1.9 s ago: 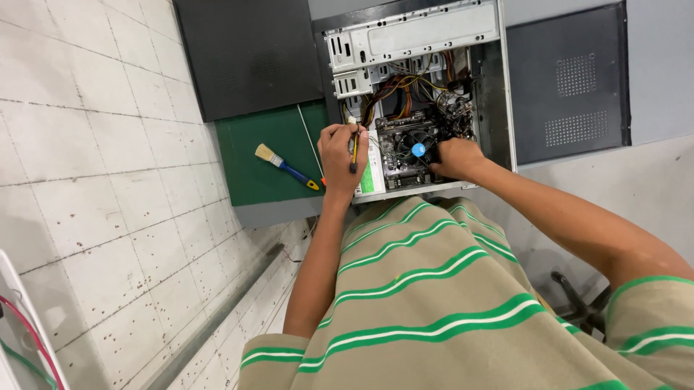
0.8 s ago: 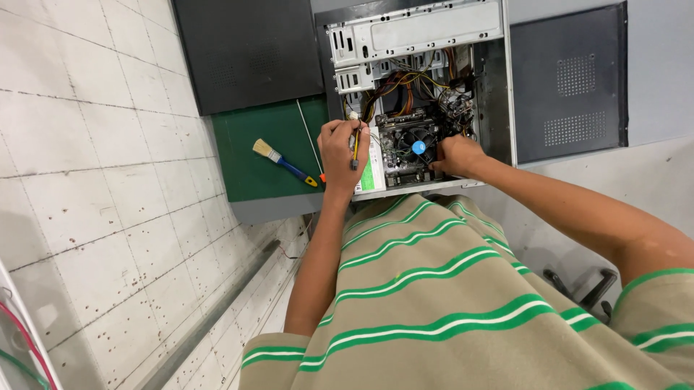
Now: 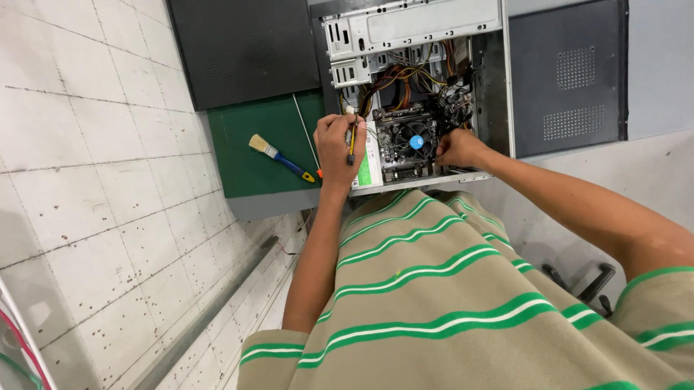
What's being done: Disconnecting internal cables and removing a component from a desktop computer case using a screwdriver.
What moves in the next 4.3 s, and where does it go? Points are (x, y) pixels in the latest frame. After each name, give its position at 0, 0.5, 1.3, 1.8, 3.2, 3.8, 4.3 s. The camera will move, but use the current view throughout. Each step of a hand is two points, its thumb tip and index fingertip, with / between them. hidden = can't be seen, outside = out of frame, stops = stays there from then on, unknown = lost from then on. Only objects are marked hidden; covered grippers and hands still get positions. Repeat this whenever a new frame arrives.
yellow and black power cable: (354, 135) (353, 135) (354, 136) (384, 147) (378, 120) stops
bundle of black internal cables: (446, 112) (445, 111) (445, 111) (445, 112) (454, 105) (456, 83) (455, 79)
left hand: (361, 123)/(361, 121) (360, 122)/(361, 121) (363, 123)/(363, 121) (397, 136)/(393, 126) (394, 137)/(395, 132) stops
right hand: (436, 164)/(438, 158) (434, 159)/(436, 153) (438, 160)/(441, 155) (439, 150)/(441, 150) (463, 106)/(467, 119) (463, 81)/(474, 79) (462, 89)/(464, 98)

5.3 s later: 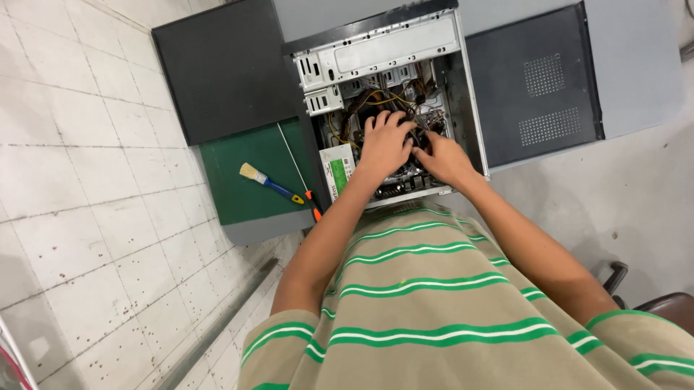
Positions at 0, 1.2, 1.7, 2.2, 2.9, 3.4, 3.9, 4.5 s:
bundle of black internal cables: (425, 126) (402, 119) stops
left hand: (409, 139)/(413, 126) (303, 174)/(300, 180) (303, 168)/(299, 171) (318, 165)/(304, 153) (339, 165)/(315, 147) (340, 166)/(316, 150) (343, 163)/(315, 149) (344, 160)/(317, 146)
right hand: (414, 150)/(424, 136) (402, 168)/(406, 167) (404, 167)/(405, 169) (375, 126)/(375, 128) (377, 125)/(379, 130) (378, 131)/(380, 135) (381, 131)/(384, 136) (375, 117)/(379, 119)

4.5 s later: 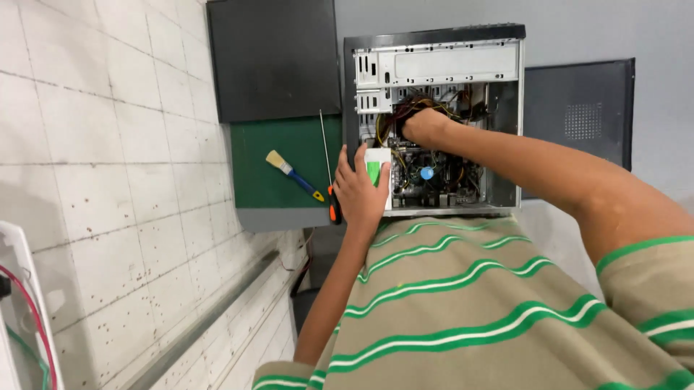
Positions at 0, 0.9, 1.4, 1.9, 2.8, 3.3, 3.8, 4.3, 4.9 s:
yellow and black power cable: (386, 145) (386, 146) (396, 140) (417, 138) stops
bundle of black internal cables: (461, 117) (461, 117) (461, 117) (461, 117) (461, 117) (461, 117) (465, 137) (460, 144) (461, 144)
right hand: (414, 127)/(417, 130) (392, 159)/(397, 153) (407, 148)/(404, 149) (475, 176)/(477, 180) (476, 188)/(480, 188) (478, 184)/(484, 186) (466, 139)/(476, 156) (476, 163)/(482, 164) (475, 163)/(482, 163)

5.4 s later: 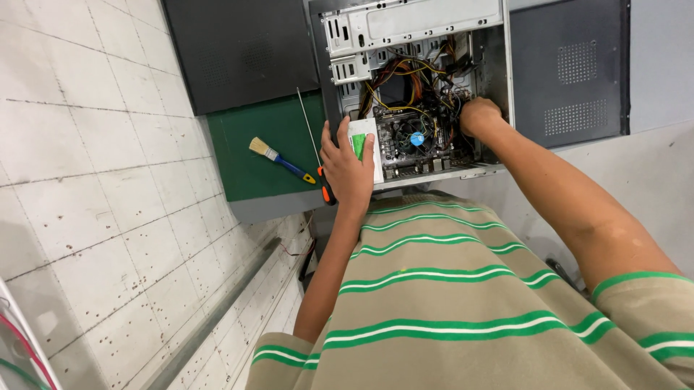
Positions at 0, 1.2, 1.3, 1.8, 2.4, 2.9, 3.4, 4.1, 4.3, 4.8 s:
bundle of black internal cables: (449, 106) (445, 114) (444, 113) (443, 113) (444, 113) (443, 112) (452, 92) (450, 98) (448, 97) (442, 95)
left hand: (369, 136)/(344, 118) (370, 133)/(345, 116) (369, 133)/(345, 115) (369, 133)/(345, 116) (369, 132)/(344, 114) (367, 130)/(343, 114) (369, 133)/(345, 115) (371, 134)/(348, 115) (385, 145)/(357, 116) (386, 130)/(382, 119)
right hand: (473, 120)/(476, 122) (442, 154)/(443, 146) (442, 155)/(443, 146) (443, 151)/(443, 146) (451, 151)/(454, 146) (443, 147)/(452, 149) (476, 96)/(476, 100) (470, 111)/(471, 111) (468, 109)/(470, 109) (459, 108)/(461, 110)

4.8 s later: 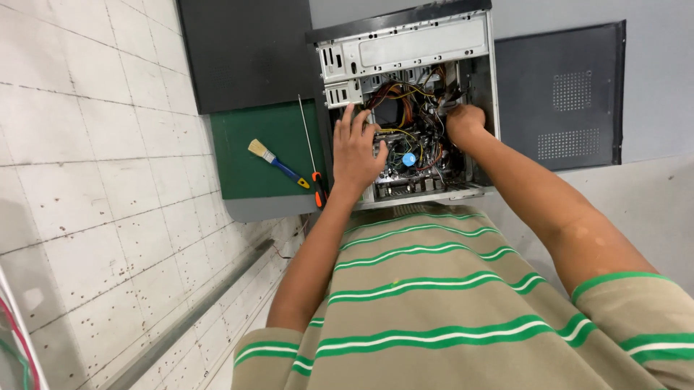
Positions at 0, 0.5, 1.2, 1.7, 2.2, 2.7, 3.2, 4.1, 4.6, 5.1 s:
long screwdriver with orange and black handle: (311, 152) (311, 152) (311, 152) (311, 152) (311, 152) (311, 152) (311, 152) (312, 129) (514, 63) (572, 40)
bundle of black internal cables: (442, 113) (447, 115) (443, 122) (447, 123) stops
left hand: (381, 142)/(378, 131) (380, 142)/(379, 133) (382, 138)/(381, 135) (413, 157)/(399, 150) (390, 151)/(387, 156) (392, 154)/(388, 159) (314, 137)/(312, 138) (333, 136)/(335, 140) (480, 70)/(468, 102) (474, 79)/(481, 51)
right hand: (459, 126)/(460, 128) (458, 123)/(466, 124) (423, 147)/(446, 128) (442, 136)/(444, 133) (461, 134)/(460, 127) (445, 123)/(443, 124) (452, 142)/(456, 125) (377, 228)/(382, 166) (551, 91)/(547, 69) (607, 33)/(606, 28)

